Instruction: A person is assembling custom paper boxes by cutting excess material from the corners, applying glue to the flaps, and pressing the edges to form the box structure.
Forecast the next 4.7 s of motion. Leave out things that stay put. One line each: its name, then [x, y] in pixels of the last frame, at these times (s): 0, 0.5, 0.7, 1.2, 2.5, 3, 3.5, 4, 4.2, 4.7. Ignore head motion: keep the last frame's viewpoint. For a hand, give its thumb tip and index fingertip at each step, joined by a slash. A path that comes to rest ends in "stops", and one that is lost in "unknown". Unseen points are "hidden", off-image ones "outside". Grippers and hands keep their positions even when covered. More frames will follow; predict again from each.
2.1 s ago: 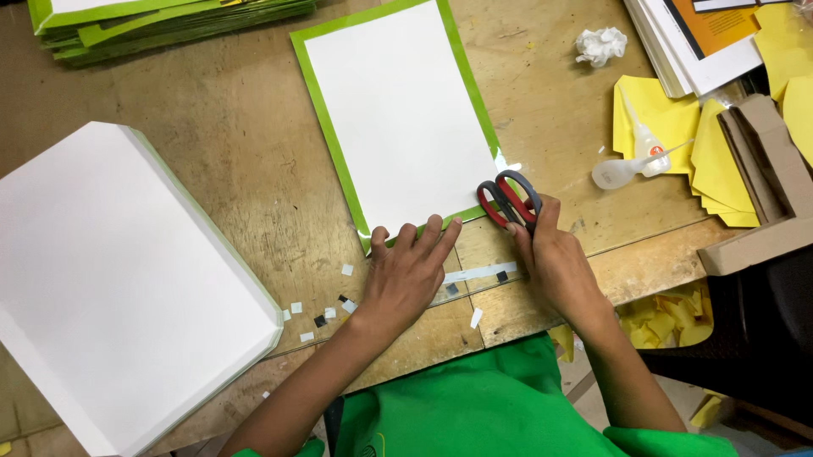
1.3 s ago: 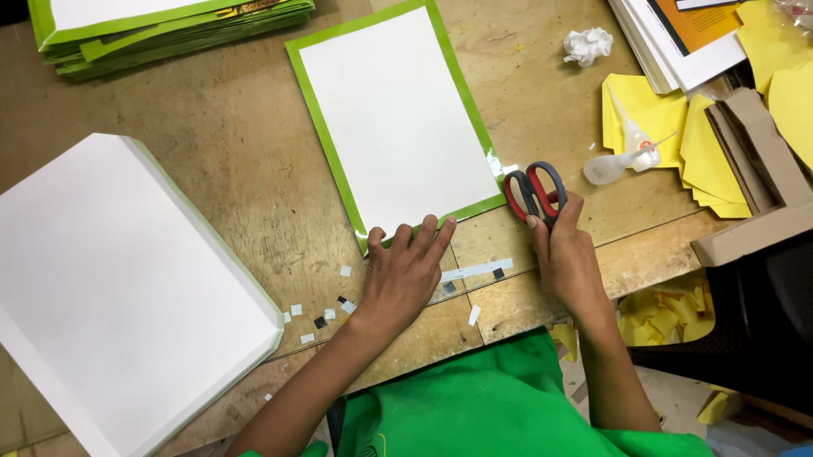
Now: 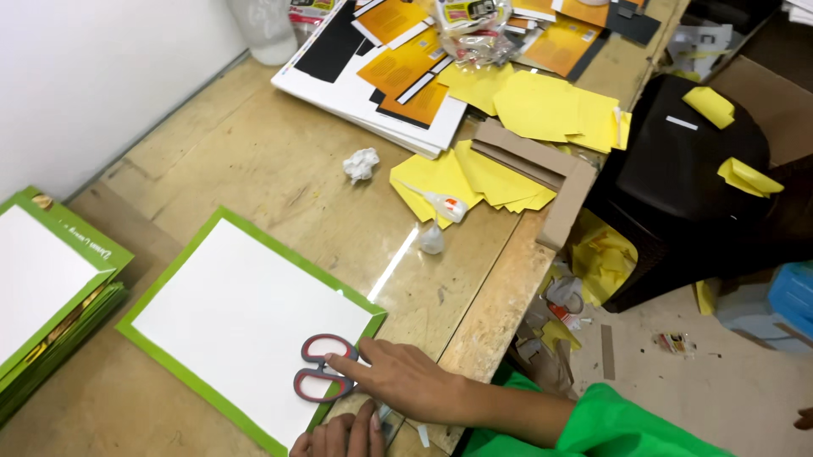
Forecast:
red and grey scissors: [368, 377] [365, 372] [358, 366] [368, 369] [364, 340] [326, 402] [326, 402] [365, 338] [364, 331] [364, 309]
left hand: [366, 416]/[369, 400] [372, 418]/[369, 407] [369, 420]/[362, 420] [373, 428]/[361, 443] [375, 414]/[365, 424] outside outside [328, 441]/[274, 400] [322, 434]/[275, 392] [322, 423]/[283, 397]
right hand: [371, 385]/[332, 357] [367, 385]/[329, 350] [371, 375]/[326, 342] [386, 369]/[338, 343] [388, 335]/[343, 322] [380, 373]/[372, 277] outside/[359, 409] [375, 346]/[371, 314] [373, 332]/[376, 317] [380, 299]/[375, 295]

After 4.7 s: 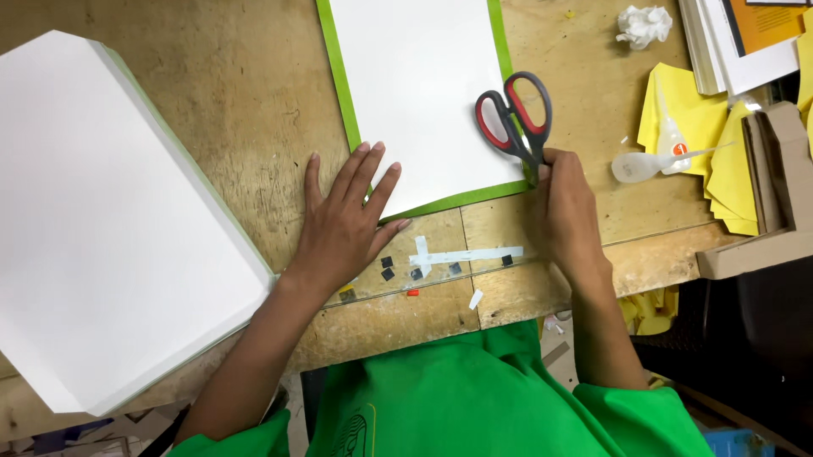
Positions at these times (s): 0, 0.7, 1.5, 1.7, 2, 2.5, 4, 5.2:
green-bordered white paper panel: [422, 89] [401, 73] [381, 88] [378, 92] [380, 92] [377, 96] [390, 100] [389, 108]
red and grey scissors: [535, 163] [569, 189] [554, 183] [560, 180] [557, 171] [578, 172] [631, 177] [601, 133]
left hand: [408, 219]/[397, 169] [441, 235]/[422, 177] [521, 268]/[508, 189] [521, 269]/[505, 192] [522, 274]/[507, 196] [529, 269]/[519, 186] [518, 141]/[531, 106] [525, 115]/[546, 75]
right hand: [548, 167]/[540, 160] [550, 184]/[567, 165] [529, 181]/[551, 175] [537, 176]/[561, 168] [532, 165]/[553, 157] [552, 162]/[571, 153] [613, 159]/[660, 116] [582, 113]/[632, 63]

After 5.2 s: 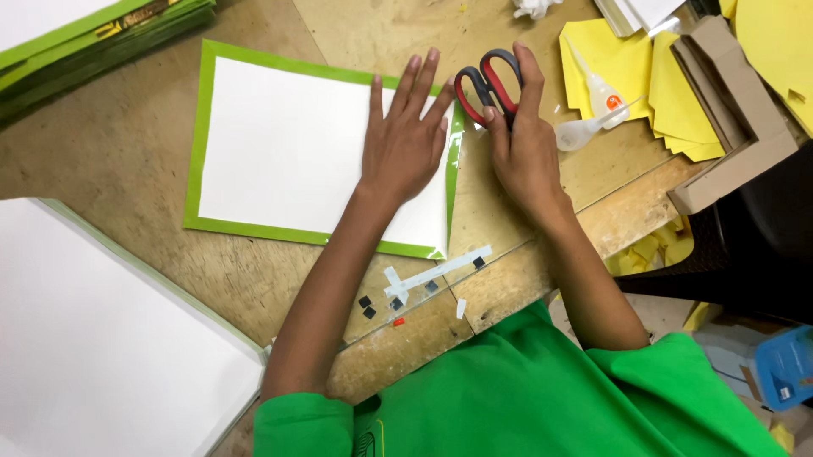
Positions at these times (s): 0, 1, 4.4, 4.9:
green-bordered white paper panel: [324, 152] [306, 161] hidden [313, 169]
red and grey scissors: [511, 124] [483, 158] [501, 253] [542, 239]
left hand: [447, 120]/[454, 76] [413, 68]/[401, 36] unknown
right hand: [493, 106]/[519, 48] [461, 148]/[466, 96] [469, 246]/[475, 199] [508, 219]/[553, 167]

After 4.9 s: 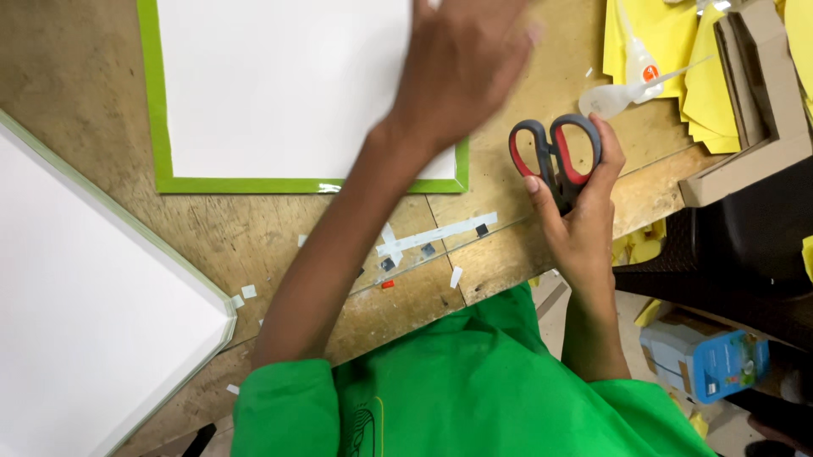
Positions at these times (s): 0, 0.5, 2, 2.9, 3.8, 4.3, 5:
green-bordered white paper panel: [305, 86] [305, 86] [308, 90] [306, 79] [309, 79] [302, 87] [315, 143]
red and grey scissors: [568, 203] [553, 210] [511, 219] [565, 197] [532, 103] [527, 100] [526, 119]
left hand: [534, 23]/[522, 20] outside/[676, 438] [463, 226]/[453, 179] [443, 218]/[444, 168] [449, 145]/[477, 69] [455, 75]/[452, 6] [416, 62]/[407, 7]
right hand: [532, 177]/[596, 121] [514, 184]/[575, 120] [479, 203]/[504, 157] [537, 167]/[578, 126] [527, 104]/[547, 58] [538, 106]/[544, 47] [621, 117]/[690, 107]

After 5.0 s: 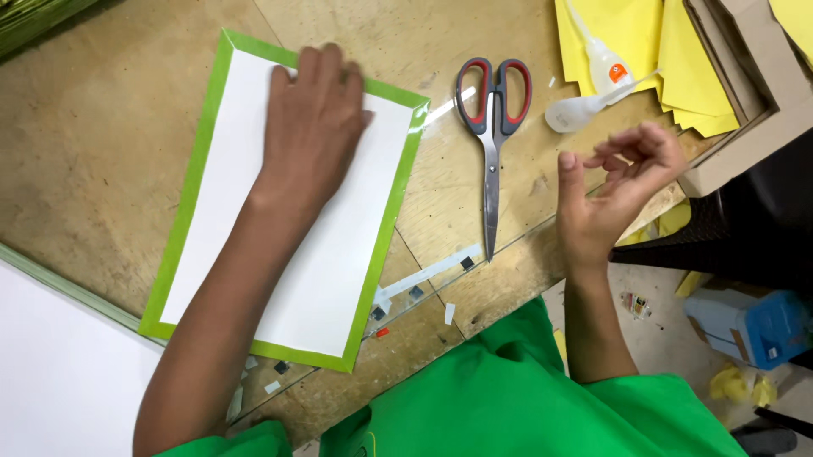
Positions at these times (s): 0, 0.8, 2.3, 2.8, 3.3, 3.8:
plain translucent glue bottle: [573, 113] [552, 149] [538, 139] [603, 155] [601, 155] [594, 163]
left hand: [366, 113]/[345, 65] [385, 82]/[392, 99] [406, 96]/[396, 98] [408, 112]/[412, 90] [416, 121]/[405, 96] [430, 126]/[419, 103]
right hand: [573, 145]/[644, 126] [533, 136]/[543, 123] [519, 120]/[528, 114] [609, 134]/[607, 133] [618, 135]/[607, 140] [623, 142]/[608, 138]

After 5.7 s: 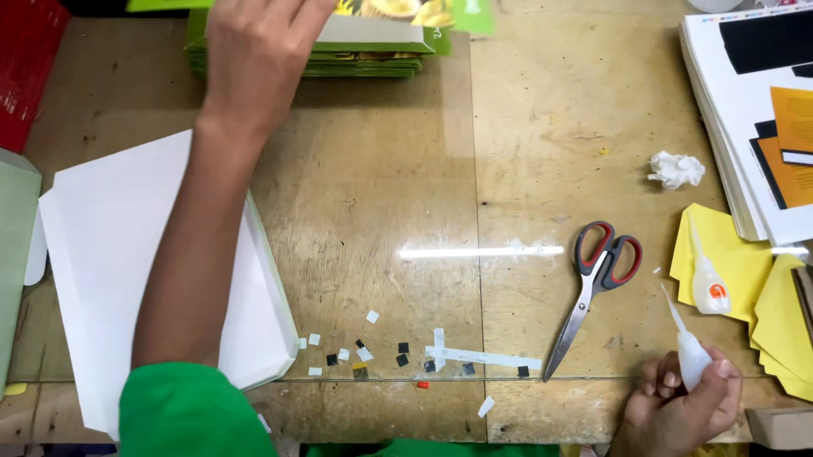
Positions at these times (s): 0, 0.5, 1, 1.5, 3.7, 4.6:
green-bordered white paper panel: [330, 6] [364, 95] [364, 95] [364, 95] hidden hidden
plain translucent glue bottle: [692, 359] [695, 352] [712, 339] [686, 337] [694, 328] [519, 352]
large white sheet with cut corners: [159, 277] [167, 274] [165, 275] [167, 271] [378, 183] [462, 225]
left hand: outside [261, 231]/[216, 171] [269, 251]/[217, 198] [178, 163]/[173, 129] [293, 134]/[296, 121] [377, 236]/[388, 213]
right hand: [725, 366]/[707, 361] [725, 361]/[709, 350] [697, 330]/[724, 322] [671, 330]/[694, 326] [672, 317]/[693, 315] [516, 347]/[533, 339]

